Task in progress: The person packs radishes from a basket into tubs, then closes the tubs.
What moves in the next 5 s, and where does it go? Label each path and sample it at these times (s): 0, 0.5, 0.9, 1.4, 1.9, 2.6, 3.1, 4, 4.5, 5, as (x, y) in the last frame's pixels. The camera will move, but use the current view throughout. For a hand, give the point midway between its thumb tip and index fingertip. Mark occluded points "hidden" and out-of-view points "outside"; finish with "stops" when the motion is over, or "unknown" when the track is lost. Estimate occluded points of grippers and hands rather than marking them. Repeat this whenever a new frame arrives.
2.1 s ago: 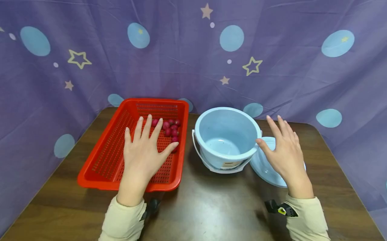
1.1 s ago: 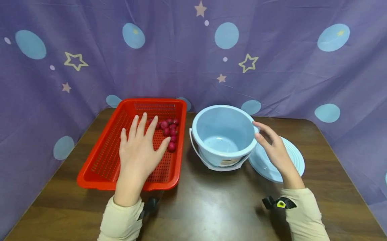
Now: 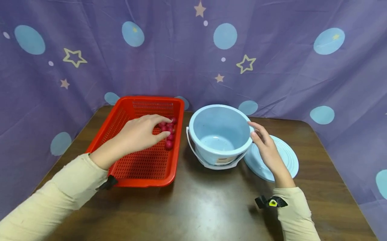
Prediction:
red radish: (169, 145) (169, 145) (169, 145) (168, 143) (169, 144) (167, 130) (175, 118) (195, 118) (208, 117) (208, 121)
left hand: (165, 128) (166, 133) (166, 135) (164, 144) (166, 145) (164, 132) (171, 120) (192, 119) (206, 117) (206, 123)

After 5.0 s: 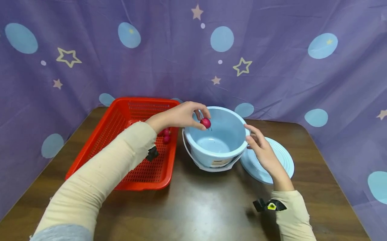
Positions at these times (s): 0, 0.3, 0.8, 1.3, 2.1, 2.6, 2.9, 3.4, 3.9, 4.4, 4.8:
red radish: (206, 123) (205, 124) (218, 141) stops
red radish: (166, 139) (166, 139) (166, 139) (166, 139) (166, 139) (166, 139) (168, 138) (166, 139) (165, 132) (167, 123) (170, 117)
left hand: (203, 124) (202, 125) (195, 117) (176, 114) (165, 133) (165, 138) (164, 138) (162, 139) (161, 134) (162, 123) (166, 118)

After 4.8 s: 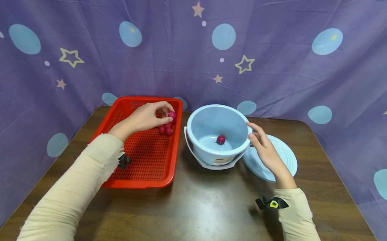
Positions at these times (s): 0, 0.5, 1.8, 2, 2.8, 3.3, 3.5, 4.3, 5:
red radish: (172, 116) (181, 111) (202, 141) (202, 141) hidden hidden hidden hidden hidden
left hand: (168, 117) (178, 113) (191, 121) (188, 118) (170, 115) (167, 121) (167, 124) (166, 133) (166, 132)

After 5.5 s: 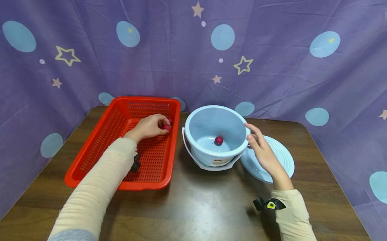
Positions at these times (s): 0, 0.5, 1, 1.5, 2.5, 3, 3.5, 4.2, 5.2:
red radish: (166, 127) (167, 121) (163, 118) (166, 117) (193, 121) (198, 127) (204, 145) hidden hidden
left hand: (164, 129) (163, 122) (159, 118) (163, 117) (189, 122) (194, 129) (193, 124) (176, 114) (162, 124)

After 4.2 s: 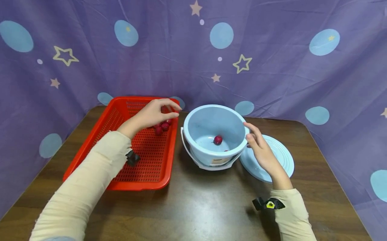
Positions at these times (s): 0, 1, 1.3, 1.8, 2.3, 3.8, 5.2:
red radish: (158, 131) (158, 131) (159, 130) (159, 130) (159, 130) (164, 113) (192, 117)
left hand: (175, 113) (161, 124) (161, 128) (158, 131) (157, 131) (162, 113) (190, 118)

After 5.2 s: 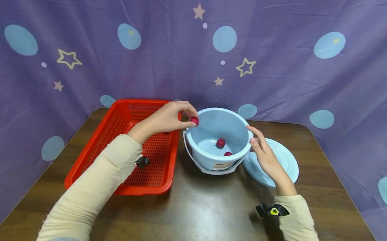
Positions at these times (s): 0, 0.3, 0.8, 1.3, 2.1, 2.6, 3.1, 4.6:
red radish: (194, 121) (197, 125) (200, 144) hidden hidden hidden hidden hidden
red radish: hidden hidden hidden hidden (148, 124) (148, 124) (148, 124) (147, 116)
left hand: (192, 122) (195, 127) (190, 124) (176, 119) (155, 111) (147, 112) (144, 118) (144, 116)

